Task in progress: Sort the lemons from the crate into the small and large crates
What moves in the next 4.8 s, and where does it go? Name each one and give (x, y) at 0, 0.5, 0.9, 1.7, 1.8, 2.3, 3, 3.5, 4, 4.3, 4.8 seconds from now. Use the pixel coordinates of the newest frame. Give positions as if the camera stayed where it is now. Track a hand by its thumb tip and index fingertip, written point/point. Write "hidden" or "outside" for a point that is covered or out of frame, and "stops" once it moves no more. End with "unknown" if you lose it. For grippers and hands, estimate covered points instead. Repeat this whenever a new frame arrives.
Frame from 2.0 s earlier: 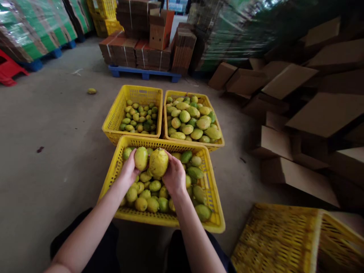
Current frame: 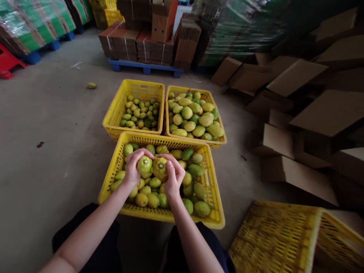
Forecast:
small yellow-green lemon: (144, 165) (147, 150) (151, 154) (149, 157) (151, 159) (159, 152) hidden hidden hidden hidden hidden
large wrinkled yellow lemon: (160, 168) (171, 160) (175, 160) (175, 159) (181, 158) (192, 158) (187, 171) (211, 111) (204, 113) (199, 113) (199, 114)
left hand: (142, 151)/(146, 157) (141, 144)/(147, 139) (147, 147)/(154, 140) (148, 149)/(152, 145) (150, 152)/(154, 150) (163, 149)/(164, 151) (127, 149)/(129, 142) (126, 149)/(126, 139) stops
right hand: (168, 160)/(159, 158) (181, 153)/(174, 145) (183, 150)/(171, 145) (182, 151)/(173, 147) (188, 152)/(180, 148) (201, 155)/(196, 151) (192, 163)/(188, 163) (207, 105)/(214, 107) unknown

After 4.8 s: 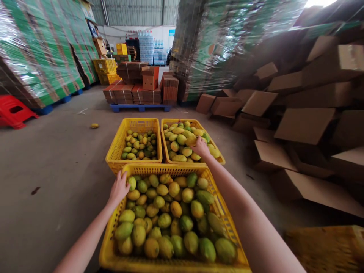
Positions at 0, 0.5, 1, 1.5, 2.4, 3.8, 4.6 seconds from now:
round yellow lemon: (174, 189) (174, 189) (174, 189) (159, 194) (134, 199) (158, 186) (158, 189)
green lemon with a pale side: (192, 180) (192, 180) (192, 180) (192, 180) (187, 180) (173, 188) (173, 195)
left hand: (126, 182)/(126, 173) (126, 183)/(125, 173) (126, 183)/(124, 172) (141, 182)/(145, 182) (130, 190)/(138, 187) (161, 196)/(154, 178) (159, 185)/(161, 182)
right hand: (191, 146)/(198, 135) (184, 190)/(181, 180) (171, 201)/(171, 183) (156, 208)/(159, 184) (182, 185)/(189, 175) (169, 195)/(175, 182) (171, 191)/(168, 190)

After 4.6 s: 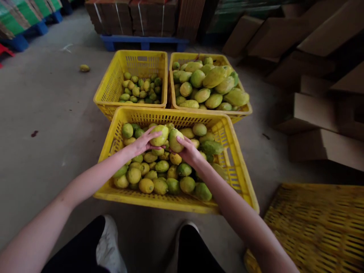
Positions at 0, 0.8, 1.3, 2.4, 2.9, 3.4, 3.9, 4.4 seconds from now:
round yellow lemon: (159, 136) (152, 134) (151, 131) (159, 133) (162, 135) (163, 140) (179, 138) (190, 138)
green lemon with a pale side: (176, 140) (180, 144) (182, 143) (181, 136) (180, 134) (166, 152) (166, 143) (167, 135)
left hand: (160, 130)/(163, 129) (149, 123)/(159, 125) (145, 121)/(155, 121) (162, 132)/(157, 123) (168, 145)/(165, 127) (163, 134)/(166, 130) (166, 146)/(165, 132) (171, 149)/(168, 127)
right hand: (175, 135)/(171, 136) (180, 131)/(176, 134) (184, 130)/(177, 133) (181, 130)/(181, 131) (175, 141)/(184, 127) (169, 136)/(162, 139) (185, 128)/(169, 135) (202, 126)/(178, 131)

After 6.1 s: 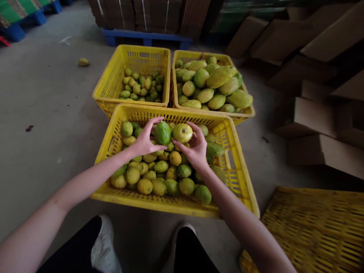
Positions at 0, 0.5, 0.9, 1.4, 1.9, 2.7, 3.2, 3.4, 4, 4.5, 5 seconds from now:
round yellow lemon: (182, 133) (174, 141) (174, 142) (176, 139) (177, 144) (180, 145) (181, 146) (180, 147) (179, 144) (182, 146) (183, 138)
green lemon with a pale side: (163, 133) (157, 138) (157, 138) (157, 137) (154, 140) (155, 137) (156, 137) (154, 136) (155, 136) (152, 136) (155, 135)
left hand: (168, 149)/(164, 119) (159, 125)/(167, 129) (156, 130)/(162, 133) (156, 128)/(163, 126) (158, 126)/(160, 130) (150, 124)/(162, 126) (152, 125)/(164, 125) (155, 124)/(161, 124) (154, 124)/(163, 123) (151, 127)/(159, 126) (155, 124)/(161, 121)
right hand: (173, 141)/(186, 124) (178, 130)/(169, 141) (179, 131)/(168, 145) (183, 132)/(174, 133) (180, 130)/(171, 136) (183, 132)/(175, 135) (183, 134)/(179, 137) (181, 133)/(178, 136) (185, 132)/(179, 131) (185, 135)/(177, 136) (186, 136)/(182, 128)

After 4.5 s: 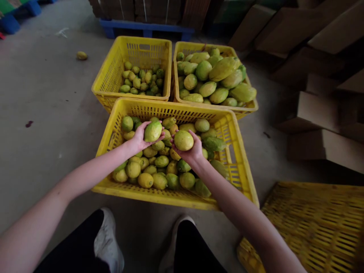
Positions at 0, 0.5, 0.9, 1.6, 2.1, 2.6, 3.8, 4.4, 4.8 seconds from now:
round yellow lemon: (184, 140) (184, 133) (189, 126) (179, 138) (177, 137) (184, 137) (235, 40) hidden hidden
green lemon with a pale side: (153, 131) (156, 130) (156, 120) (152, 128) (152, 126) (151, 129) (137, 71) stops
left hand: (152, 122)/(160, 121) (156, 118)/(162, 115) (155, 112)/(165, 104) (149, 121)/(155, 110) (146, 121)/(153, 113) (155, 116)/(153, 120) (122, 107)/(115, 101) (121, 108)/(113, 100) (120, 106)/(113, 97)
right hand: (187, 130)/(179, 130) (188, 130)/(184, 122) (198, 117)/(189, 112) (184, 126)/(179, 122) (184, 130)/(178, 125) (192, 131)/(185, 124) (229, 46)/(233, 35) (273, 54)/(263, 50) (161, 138)/(165, 133)

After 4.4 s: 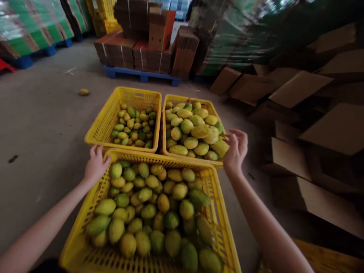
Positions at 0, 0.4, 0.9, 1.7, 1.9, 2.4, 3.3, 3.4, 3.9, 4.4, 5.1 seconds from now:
ridged yellow lemon: hidden hidden (151, 186) (127, 166) (134, 165) (136, 173) (150, 178) (154, 181) (151, 181) (151, 177) (153, 182)
long yellow-green lemon: hidden hidden hidden hidden (161, 186) (169, 188) (164, 187) (168, 186) (167, 187) (165, 189) (167, 195)
left hand: (110, 156)/(103, 146) (109, 155)/(103, 144) (122, 165)/(130, 164) (122, 160)/(132, 153) (131, 157)/(142, 153) (135, 163)/(146, 164) (150, 184)/(145, 170) (155, 193)/(150, 174) (155, 194)/(153, 173) (154, 179)/(152, 175) (148, 178)/(149, 178)
right hand: (233, 135)/(227, 128) (146, 188)/(151, 182) (143, 191)/(155, 180) (141, 199)/(144, 188) (161, 179)/(162, 184) (171, 183)/(168, 183) (154, 193)/(169, 180) (158, 191)/(174, 180) (159, 194)/(173, 184) (164, 189)/(173, 186) (168, 183)/(164, 182)

